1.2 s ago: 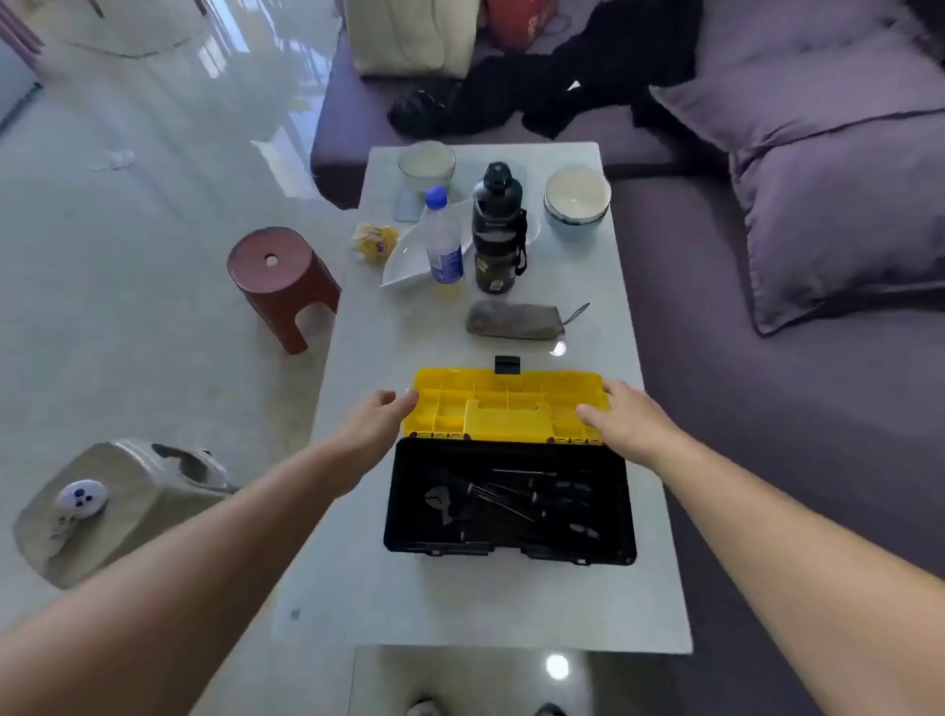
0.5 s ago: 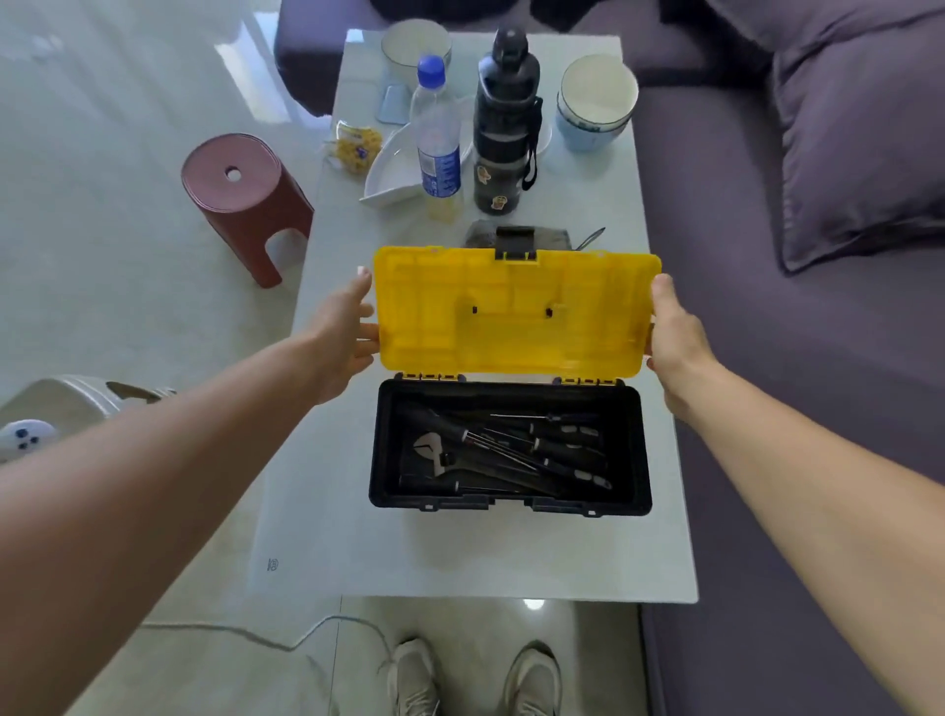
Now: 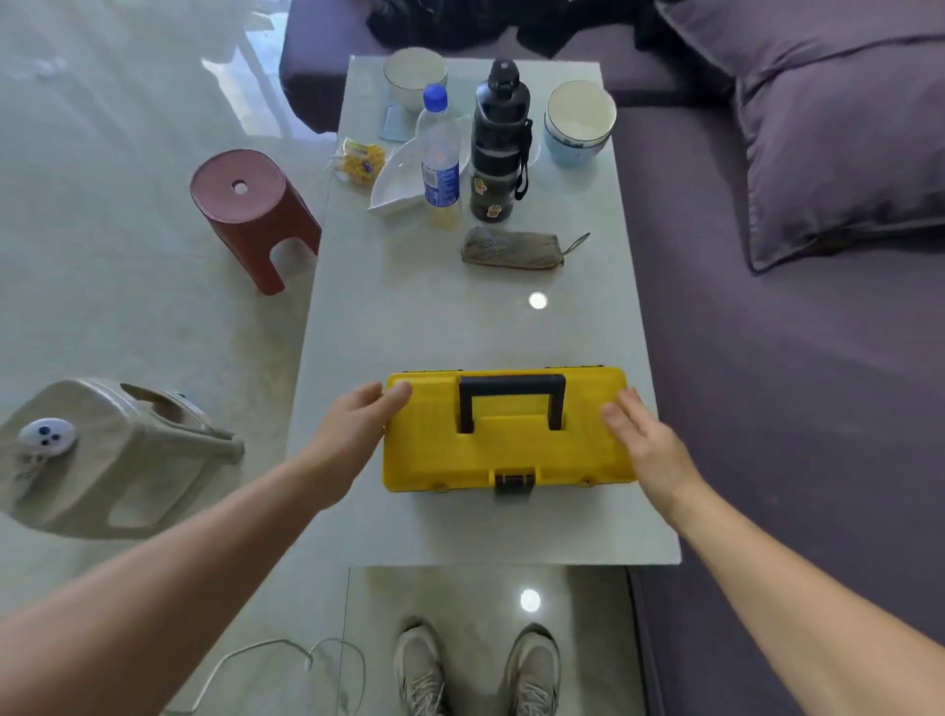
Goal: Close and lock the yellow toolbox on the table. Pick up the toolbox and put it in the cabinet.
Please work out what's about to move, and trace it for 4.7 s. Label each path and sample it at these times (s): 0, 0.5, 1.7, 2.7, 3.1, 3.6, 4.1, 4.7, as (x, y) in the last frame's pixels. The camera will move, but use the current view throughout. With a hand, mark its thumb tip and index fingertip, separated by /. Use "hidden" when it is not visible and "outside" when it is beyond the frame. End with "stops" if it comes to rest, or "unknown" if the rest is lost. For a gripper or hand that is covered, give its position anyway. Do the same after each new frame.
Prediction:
left hand: (410, 385)/(415, 400) (481, 448)/(466, 345) (509, 412)/(521, 403) unknown
right hand: (605, 399)/(614, 384) (544, 495)/(577, 453) (509, 451)/(501, 463) unknown

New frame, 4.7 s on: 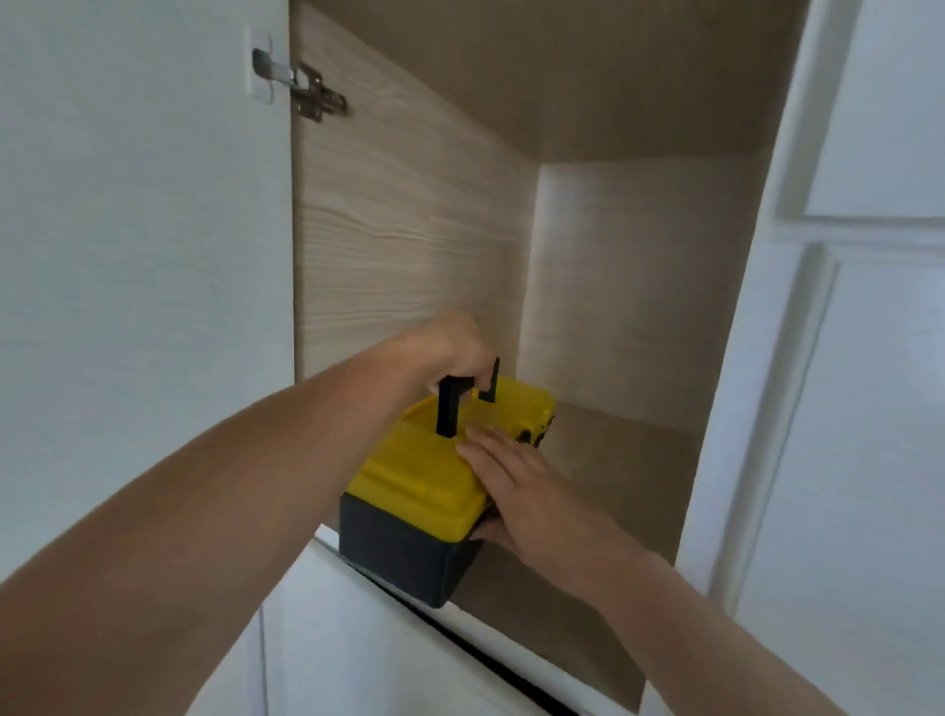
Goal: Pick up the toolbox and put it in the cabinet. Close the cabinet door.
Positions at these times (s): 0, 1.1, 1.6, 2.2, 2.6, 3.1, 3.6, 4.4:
yellow and black toolbox: (446, 480) (489, 477) (504, 469) (528, 445) (517, 462) stops
white cabinet door: (125, 266) (125, 266) (125, 266) (125, 266) (125, 266) (125, 266) outside (140, 181)
left hand: (485, 388)/(477, 386) (464, 515)/(483, 413) (471, 501)/(494, 425) (515, 454)/(512, 404) (371, 470)/(358, 437) outside outside outside
right hand: (462, 523)/(460, 437) (476, 506)/(517, 451) (492, 492)/(529, 442) (535, 467)/(554, 430) (480, 508)/(491, 446) (72, 582)/(19, 470) outside unknown

